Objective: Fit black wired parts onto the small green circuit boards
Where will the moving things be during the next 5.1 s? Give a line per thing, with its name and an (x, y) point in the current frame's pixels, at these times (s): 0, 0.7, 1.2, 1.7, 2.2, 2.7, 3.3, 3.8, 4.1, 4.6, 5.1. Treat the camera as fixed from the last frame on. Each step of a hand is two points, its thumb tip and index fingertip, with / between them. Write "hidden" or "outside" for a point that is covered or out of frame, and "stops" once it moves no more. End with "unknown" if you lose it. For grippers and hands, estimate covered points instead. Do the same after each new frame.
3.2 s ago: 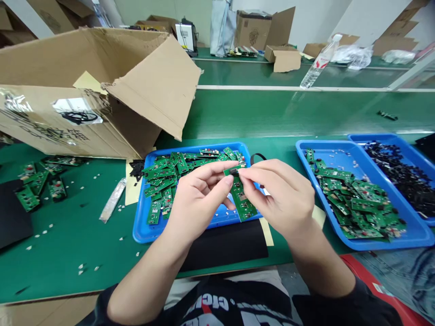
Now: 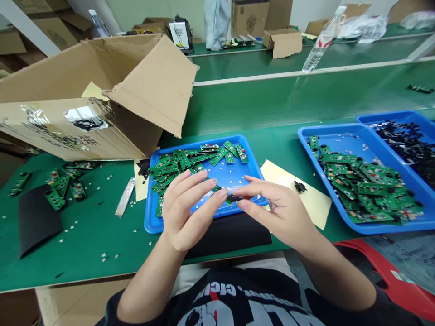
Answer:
small green circuit board: (219, 192) (217, 188) (232, 193) (223, 218) (226, 219) (235, 192) (217, 191) (226, 197) (233, 194) (237, 189) (242, 201)
thin black tape strip: (247, 197) (259, 198) (263, 198) (269, 195) (275, 193) (282, 190) (262, 210) (263, 206) (263, 202) (311, 212) (293, 206)
left hand: (214, 198)/(226, 198) (221, 202)/(224, 201) (233, 209)/(245, 189) (233, 203)/(235, 228) (242, 207)/(238, 231) (234, 197)/(242, 183) (224, 199)/(223, 200) (231, 208)/(230, 203) (236, 208)/(225, 178) (232, 198)/(235, 187) (233, 186)/(235, 183)
right hand: (241, 202)/(230, 197) (243, 199)/(239, 205) (246, 191)/(238, 194) (257, 198)/(244, 204) (251, 203)/(240, 202) (288, 199)/(269, 169) (245, 211)/(238, 212) (243, 205)/(235, 210) (240, 196)/(230, 187) (247, 188)/(231, 182) (277, 204)/(270, 182)

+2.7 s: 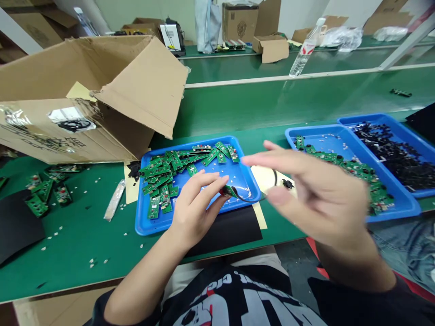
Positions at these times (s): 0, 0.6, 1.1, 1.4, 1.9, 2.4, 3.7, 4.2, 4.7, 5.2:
small green circuit board: (224, 190) (206, 189) (215, 194) (221, 191) (225, 187) (231, 199) hidden hidden hidden hidden
thin black tape strip: (265, 186) (248, 205) (249, 201) (248, 198) (290, 205) (278, 201) hidden hidden hidden hidden
left hand: (224, 195)/(230, 181) (213, 197)/(211, 197) (219, 206)/(218, 200) (225, 206)/(212, 176) (221, 196)/(223, 185) (223, 185)/(224, 182) (350, 193)/(350, 173) (363, 186)/(357, 161) (246, 155)/(243, 151) (192, 156)/(197, 152)
right hand: (268, 193)/(249, 166) (232, 207)/(226, 208) (230, 202)/(223, 207) (228, 193)/(218, 185) (234, 186)/(219, 181) (264, 201)/(257, 180) (348, 218)/(339, 209) (346, 220)/(337, 211) (327, 220)/(325, 212) (280, 211)/(275, 201)

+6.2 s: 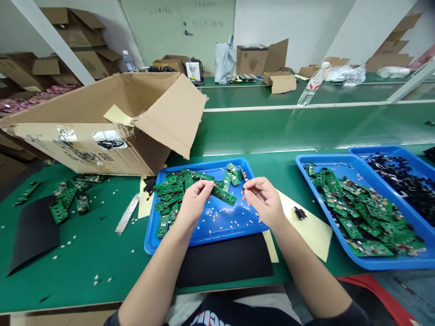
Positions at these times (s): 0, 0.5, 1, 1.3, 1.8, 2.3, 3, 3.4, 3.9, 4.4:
small green circuit board: (222, 194) (225, 220) (226, 218) (222, 215) (229, 211) (230, 213) (233, 212) (230, 211) (229, 216) (227, 204)
thin black tape strip: (247, 191) (245, 202) (241, 201) (239, 196) (255, 183) (250, 201) (249, 202) (251, 201) (251, 206) (243, 200)
left hand: (217, 182)/(215, 190) (235, 201)/(233, 206) (232, 200)/(231, 205) (230, 193)/(232, 197) (233, 201)/(228, 194) (235, 200)/(232, 196) (235, 201)/(235, 194) (232, 198)/(233, 191) (235, 206)/(237, 191) (233, 204)/(238, 195)
right hand: (247, 193)/(248, 190) (236, 205)/(231, 201) (234, 203)/(232, 204) (242, 197)/(242, 202) (257, 185)/(255, 189) (242, 200)/(240, 204) (241, 200)/(240, 204) (242, 199)/(239, 202) (241, 201)/(233, 199) (242, 202)/(243, 202)

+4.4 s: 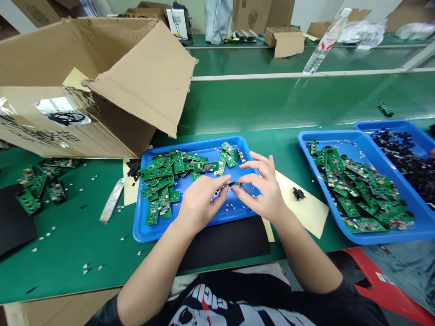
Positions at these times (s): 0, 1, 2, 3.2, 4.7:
small green circuit board: (220, 190) (218, 180) (229, 192) (227, 195) (232, 183)
thin black tape strip: (238, 185) (227, 184) (251, 191) hidden (249, 186)
left hand: (226, 189)/(232, 180) (225, 185)/(219, 173) (229, 191)/(232, 188) (230, 192)/(231, 199) (232, 194)/(230, 170)
right hand: (237, 187)/(238, 187) (238, 192)/(231, 194) (236, 190)/(235, 193) (240, 191)/(232, 192) (237, 187)/(237, 186)

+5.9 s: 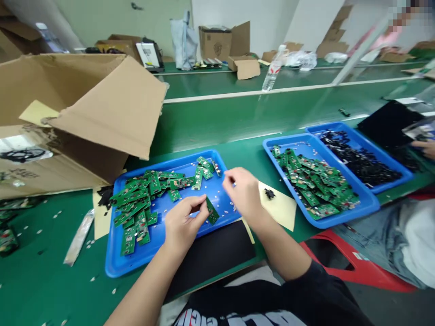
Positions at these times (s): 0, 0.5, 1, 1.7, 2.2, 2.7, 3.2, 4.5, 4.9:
small green circuit board: (210, 210) (269, 191) hidden hidden hidden hidden hidden hidden hidden
small green circuit board: hidden hidden hidden hidden (183, 189) (194, 196) (184, 195) (199, 211) (198, 209)
thin black tape strip: hidden hidden hidden hidden hidden hidden (212, 179) (201, 195) (204, 191)
left hand: (204, 203)/(206, 199) (266, 176)/(264, 175) (309, 171)/(310, 159) (194, 181)/(197, 184) (189, 194)/(186, 185) (181, 204)/(191, 200) (184, 190)/(181, 186) (201, 197)/(206, 203) (198, 193)/(198, 204)
right hand: (229, 178)/(222, 182) (306, 207)/(301, 204) (335, 229)/(330, 223) (267, 205)/(263, 199) (208, 177)/(203, 175) (201, 192)/(202, 179) (213, 180)/(210, 175) (206, 197)/(194, 179) (201, 202)/(203, 170)

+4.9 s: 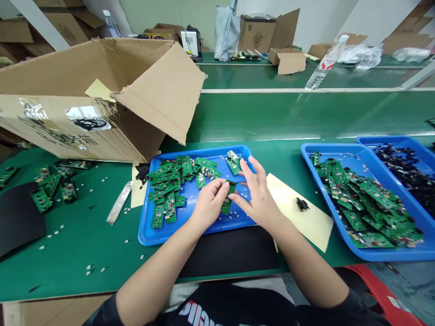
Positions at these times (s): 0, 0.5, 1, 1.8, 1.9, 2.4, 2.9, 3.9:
small green circuit board: (228, 199) (231, 193) (233, 194) (232, 185) (232, 185) (234, 187) (237, 187) (234, 191)
thin black tape strip: (237, 183) (243, 185) (250, 187) (248, 197) (249, 198) (251, 200) (246, 190) (253, 185)
left hand: (230, 183)/(228, 195) (236, 187)/(232, 197) (238, 197)/(241, 195) (233, 190)/(235, 177) (233, 190)/(234, 178) (233, 190)/(237, 180) (240, 198)/(245, 186) (235, 192)/(240, 197)
right hand: (232, 193)/(240, 161) (243, 186)/(235, 187) (251, 192)/(254, 164) (243, 188)/(238, 182) (241, 190)/(237, 182) (242, 193)/(234, 181) (243, 191)/(240, 179) (249, 184)/(244, 187)

